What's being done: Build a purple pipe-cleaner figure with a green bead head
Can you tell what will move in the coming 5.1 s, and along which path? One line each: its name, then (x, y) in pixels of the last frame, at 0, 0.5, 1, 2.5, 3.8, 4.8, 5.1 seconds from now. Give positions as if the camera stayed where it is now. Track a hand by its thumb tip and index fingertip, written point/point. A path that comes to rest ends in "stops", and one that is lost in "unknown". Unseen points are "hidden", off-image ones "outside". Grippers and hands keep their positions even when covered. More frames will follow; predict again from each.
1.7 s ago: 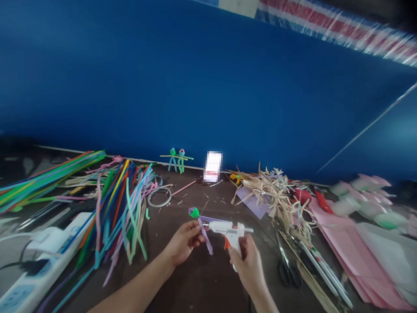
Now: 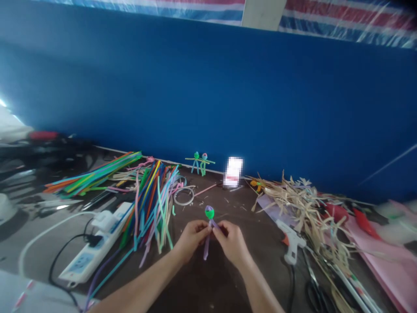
purple pipe-cleaner figure with green bead head: (210, 223) (195, 213) (175, 199) (220, 233) stops
left hand: (213, 226)/(213, 230) (197, 219)/(194, 222) (176, 200)/(175, 206) (226, 236)/(225, 235) (225, 234)/(225, 236) (219, 232)/(219, 232) (222, 236)/(220, 235)
right hand: (217, 226)/(215, 232) (177, 196)/(173, 197) (169, 183)/(166, 189) (239, 224)/(241, 229) (239, 225)/(241, 231) (239, 236)/(231, 231) (233, 244)/(226, 236)

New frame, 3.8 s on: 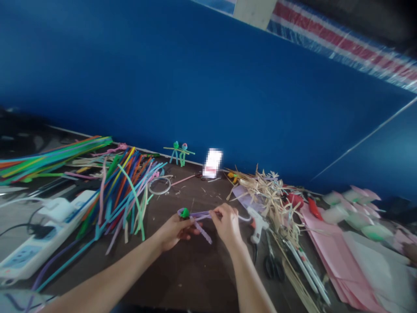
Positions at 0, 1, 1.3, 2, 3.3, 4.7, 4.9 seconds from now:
lilac pipe cleaner: (242, 217) (238, 216) (236, 215) (232, 215) (234, 239) (234, 247) (234, 248)
right hand: (212, 211)/(214, 216) (211, 220)/(204, 216) (205, 227)/(198, 220) (203, 219)/(199, 216) (203, 219)/(200, 222) stops

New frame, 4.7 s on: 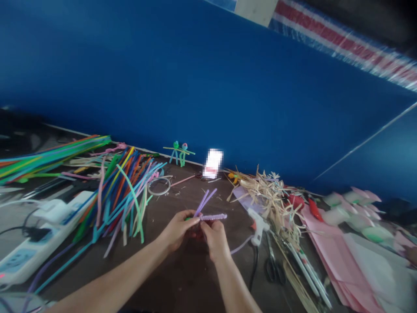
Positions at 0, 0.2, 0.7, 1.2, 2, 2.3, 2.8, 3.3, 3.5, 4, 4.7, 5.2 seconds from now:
lilac pipe cleaner: (235, 250) (235, 252) (234, 252) (235, 254) (235, 255) (235, 256) (235, 255) (235, 255) (236, 255) (237, 255) (234, 251) (233, 241)
left hand: (202, 218)/(201, 217) (203, 219)/(201, 219) (201, 219)/(198, 218) (202, 220)/(199, 219) (200, 219)/(196, 220) (201, 220)/(198, 221) (205, 220)/(200, 225) (206, 221)/(200, 226) (205, 220)/(202, 224) (204, 221)/(201, 224) (202, 218)/(200, 220) (198, 219)/(199, 219)
right hand: (199, 220)/(197, 222) (200, 221)/(199, 222) (200, 220)/(199, 222) (201, 218)/(199, 224) (202, 220)/(200, 224) (202, 221)/(200, 225) (204, 219)/(201, 226) (204, 218)/(203, 226) (204, 219)/(204, 227) (203, 219)/(203, 228) (202, 221)/(200, 226) (204, 224)/(201, 224)

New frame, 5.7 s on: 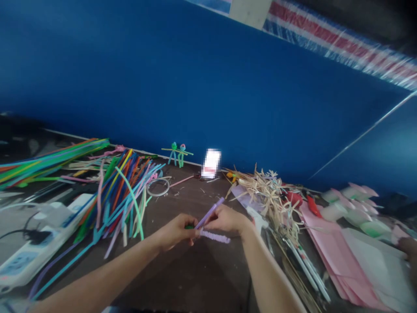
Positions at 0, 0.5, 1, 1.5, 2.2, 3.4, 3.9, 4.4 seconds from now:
purple pipe-cleaner figure with green bead head: (197, 229) (193, 215) (195, 216) (197, 227) (200, 222) (197, 221) (200, 216) (198, 220)
lilac pipe cleaner: (232, 239) (232, 240) (236, 237) (230, 241) (222, 247) hidden (215, 257) hidden
left hand: (202, 233)/(200, 235) (197, 215)/(194, 218) (197, 219)/(197, 220) (197, 230)/(196, 232) (202, 224)/(199, 226) (198, 225)/(196, 225) (200, 219)/(199, 220) (199, 223)/(198, 226)
right hand: (205, 229)/(202, 229) (199, 222)/(195, 228) (202, 222)/(200, 220) (200, 231)/(204, 233) (203, 222)/(204, 222) (205, 223)/(202, 224) (201, 218)/(199, 230) (204, 226)/(201, 229)

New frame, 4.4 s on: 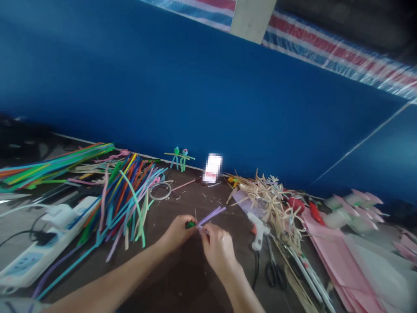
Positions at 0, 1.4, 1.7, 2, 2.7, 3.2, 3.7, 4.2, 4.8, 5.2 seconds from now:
purple pipe-cleaner figure with green bead head: (199, 224) (201, 225) (200, 224) (200, 227) (202, 233) (198, 224) (200, 225) (200, 226) (200, 226) (201, 230)
lilac pipe cleaner: hidden (220, 269) (237, 275) hidden hidden hidden hidden hidden (238, 246) (230, 257)
left hand: (200, 227)/(199, 230) (201, 226)/(200, 230) (197, 226)/(197, 227) (198, 230)/(198, 232) (205, 236)/(200, 236) (200, 225)/(199, 225) (201, 228)/(203, 224) (199, 232)/(201, 229) (201, 234)/(200, 231) (202, 235)/(200, 232)
right hand: (205, 231)/(202, 234) (201, 228)/(201, 240) (202, 239)/(196, 239) (207, 229)/(202, 231) unknown

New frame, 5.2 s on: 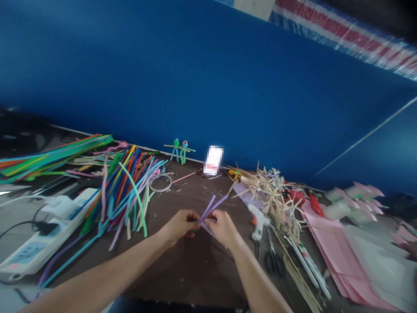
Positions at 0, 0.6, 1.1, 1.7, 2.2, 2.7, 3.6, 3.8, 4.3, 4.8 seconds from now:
purple pipe-cleaner figure with green bead head: (201, 221) (200, 216) (199, 214) (200, 220) (199, 222) (196, 228) (202, 222) (201, 222) (200, 221) (198, 216)
lilac pipe cleaner: (230, 247) (220, 261) (239, 252) (230, 253) (222, 254) (225, 246) (221, 255) (217, 256) (215, 260) hidden
left hand: (202, 226)/(201, 223) (201, 219)/(199, 216) (197, 217)/(198, 214) (200, 224)/(201, 222) (199, 224)/(199, 223) (191, 232)/(202, 216) (203, 218)/(202, 221) (203, 219)/(199, 222) (201, 217)/(197, 221) (201, 217)/(201, 219)
right hand: (206, 220)/(203, 221) (202, 223)/(201, 225) (207, 228)/(202, 227) (206, 218)/(204, 223) (202, 223)/(203, 228) (201, 227)/(200, 228) (202, 219)/(204, 223) stops

